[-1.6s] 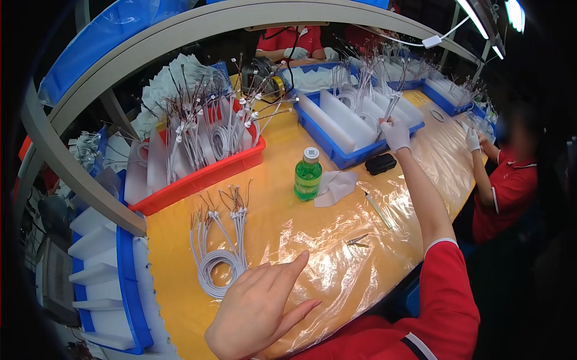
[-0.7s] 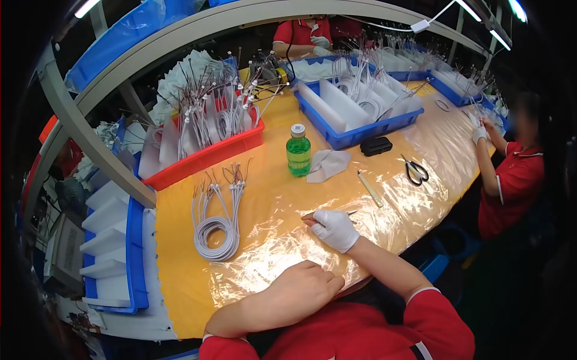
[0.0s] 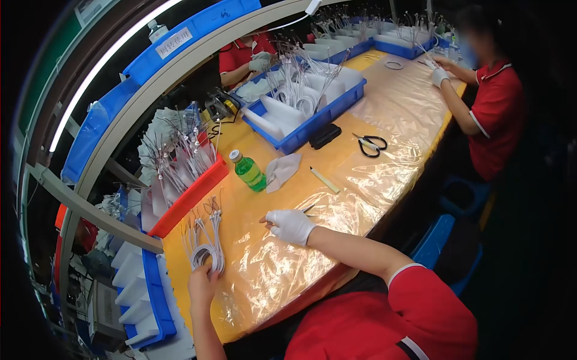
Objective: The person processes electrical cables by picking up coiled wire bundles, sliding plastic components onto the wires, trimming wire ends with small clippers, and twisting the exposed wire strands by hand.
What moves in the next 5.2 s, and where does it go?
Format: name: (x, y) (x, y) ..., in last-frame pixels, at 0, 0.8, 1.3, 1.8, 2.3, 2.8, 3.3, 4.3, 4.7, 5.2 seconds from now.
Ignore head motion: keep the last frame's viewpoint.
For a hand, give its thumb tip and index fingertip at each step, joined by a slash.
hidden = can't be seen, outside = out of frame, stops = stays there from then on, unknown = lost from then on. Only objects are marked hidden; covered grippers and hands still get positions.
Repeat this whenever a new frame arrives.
coiled white cable: (206, 256) (194, 255) (217, 268) (256, 285) (271, 283) (273, 281) (267, 285) (260, 278) stops
small metal clippers: (307, 209) (307, 209) (307, 209) (307, 209) (307, 209) (307, 209) (307, 209) (300, 211) (283, 213) (251, 219)
left hand: (216, 274)/(210, 266) (206, 268)/(198, 264) (233, 287)/(227, 284) (273, 300)/(265, 296) (254, 240)/(234, 227) (253, 236)/(243, 227) (253, 236)/(248, 227) (252, 228)/(257, 226) (257, 230)/(259, 225) (258, 230)/(265, 226)
right hand: (270, 228)/(265, 222) (269, 226)/(267, 222) (269, 228)/(265, 223) (269, 227)/(266, 223) (271, 227)/(268, 224) (276, 229)/(272, 226) (278, 227)/(274, 225) (310, 216)/(307, 204) (294, 221)/(293, 211) (262, 227)/(257, 216)

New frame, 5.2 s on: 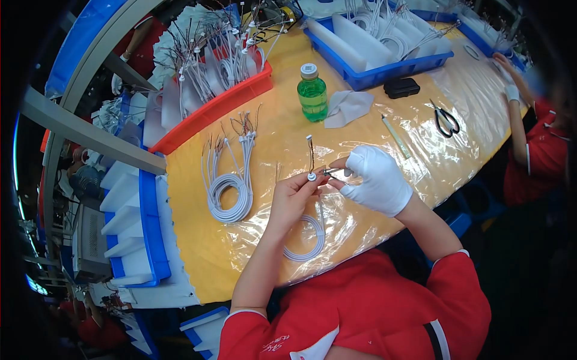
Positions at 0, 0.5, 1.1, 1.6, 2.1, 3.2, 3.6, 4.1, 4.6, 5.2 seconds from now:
coiled white cable: (304, 236) (304, 235) (303, 237) (301, 238) (311, 236) (349, 225) (373, 234) (363, 239) (361, 242) (373, 219)
small metal clippers: (333, 172) (332, 177) (332, 175) (363, 160) stops
left hand: (318, 178)/(324, 174) (319, 179)/(325, 176) (316, 179)/(320, 169) (316, 195)/(323, 179) (286, 176)/(268, 145) (280, 171)/(280, 157) (284, 179)/(285, 162) (286, 178)/(283, 164) (285, 179)/(284, 165) (271, 178)/(273, 163)
right hand: (335, 182)/(335, 165) (334, 185)/(332, 168) (335, 183)/(337, 168) (363, 159)/(367, 148) (314, 208)/(307, 220) (334, 174)/(332, 196) (319, 202)/(327, 220) (325, 209)/(310, 224) (325, 202)/(311, 218) (346, 178)/(329, 190)

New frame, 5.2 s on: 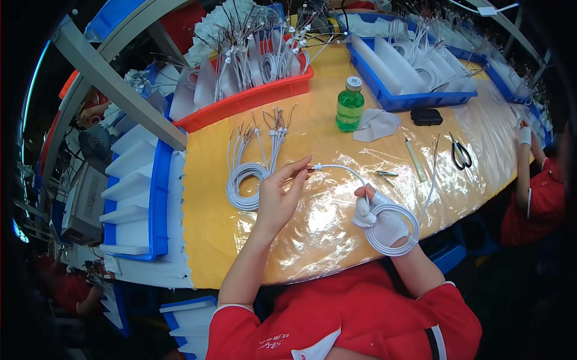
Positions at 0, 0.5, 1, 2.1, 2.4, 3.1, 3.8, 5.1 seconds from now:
coiled white cable: (391, 228) (369, 210) (369, 174) (370, 236) (383, 245) (373, 250) (357, 229) (363, 240)
left hand: (304, 173)/(308, 159) (299, 177)/(297, 159) (285, 173)/(278, 154) (258, 157)/(256, 145) (257, 154)/(254, 147) (261, 156)/(258, 147) (268, 157)/(268, 144) (303, 174)/(318, 186)
right hand: (372, 187)/(355, 195) (370, 184)/(371, 178) (375, 182)/(377, 172) (360, 205)/(358, 210) (360, 210)/(349, 223) (351, 218)/(345, 228) (363, 218)/(366, 213) (362, 212)/(363, 212)

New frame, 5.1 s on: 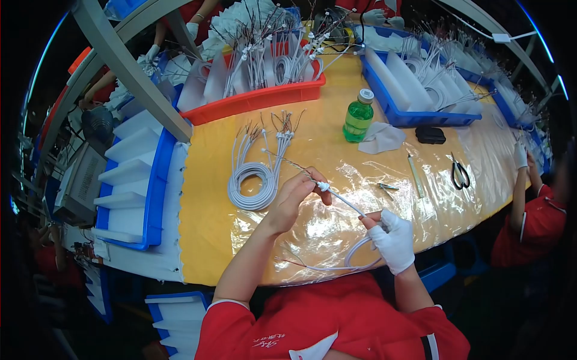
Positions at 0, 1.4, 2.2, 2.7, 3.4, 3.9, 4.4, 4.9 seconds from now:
coiled white cable: (362, 248) (342, 255) (439, 93) hidden hidden hidden hidden hidden
coiled white cable: (252, 184) (252, 184) (266, 176) (326, 243) (315, 247) (312, 240) stops
small metal clippers: (388, 187) (388, 187) (388, 187) (387, 186) (369, 190) (351, 192) (349, 192) (378, 183)
left hand: (311, 179)/(324, 192) (318, 169)/(317, 200) (263, 191)/(261, 176) (325, 225)/(313, 216) (337, 189)/(335, 182) (330, 191)/(329, 188) stops
right hand: (363, 221)/(363, 222) (346, 241)/(349, 238) (454, 95)/(449, 92) (397, 191)/(399, 182) (369, 198)/(375, 190) (348, 201)/(360, 191) (345, 203)/(360, 195) (375, 191)/(381, 185)

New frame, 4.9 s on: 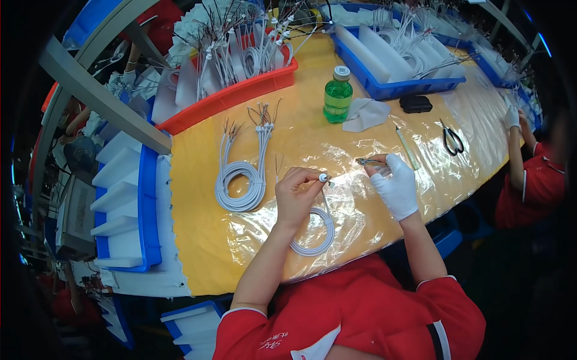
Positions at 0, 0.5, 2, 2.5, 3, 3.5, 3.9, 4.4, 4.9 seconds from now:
coiled white cable: (312, 230) (325, 231) (341, 239) (353, 228) (373, 193) (396, 143) (411, 150) (365, 187) (356, 202)
small metal clippers: (369, 162) (385, 164) stops
left hand: (322, 180)/(322, 176) (338, 193)/(338, 188) (318, 176)/(310, 169) (315, 174)/(309, 165) (302, 172)/(295, 156) (303, 176)/(296, 160) (302, 175)/(296, 161) (265, 157)/(263, 146) (267, 156)/(260, 138)
right hand: (367, 171)/(373, 163) (334, 205)/(329, 197) (332, 213)/(333, 203) (348, 197)/(346, 189) (374, 169)/(373, 162) (375, 176)/(376, 174) (374, 176)/(378, 173) (371, 178)/(370, 169) (366, 185)/(368, 177)

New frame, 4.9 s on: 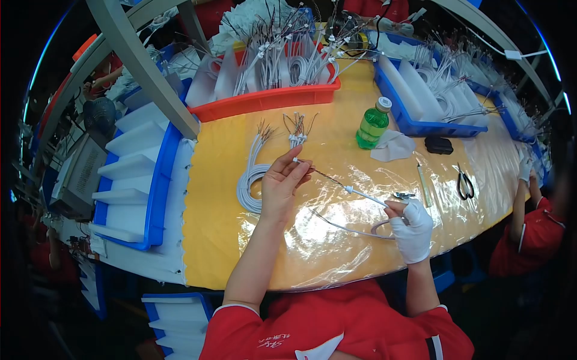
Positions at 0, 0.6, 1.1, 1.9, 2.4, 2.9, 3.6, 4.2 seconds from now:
coiled white cable: (380, 225) (379, 226) (380, 225) (401, 225) (465, 101) hidden hidden hidden
coiled white cable: (254, 186) (254, 186) (254, 186) (254, 186) (252, 188) (250, 188) (309, 252) (316, 251)
small metal clippers: (403, 195) (403, 195) (403, 195) (403, 195) (403, 195) (403, 195) (399, 203) (387, 198)
left hand: (303, 166)/(299, 147) (299, 164)/(298, 151) (301, 163)/(304, 154) (329, 184)/(331, 182) (279, 210)/(275, 192) (279, 203)/(272, 192) (343, 257)/(330, 239) (356, 201)/(354, 188)
right hand: (388, 212)/(391, 205) (383, 216)/(387, 212) (387, 214)/(391, 209) (411, 205)/(412, 206) (482, 113)/(476, 109) (430, 165)/(425, 159) (399, 215)/(403, 207) (389, 207)/(393, 197)

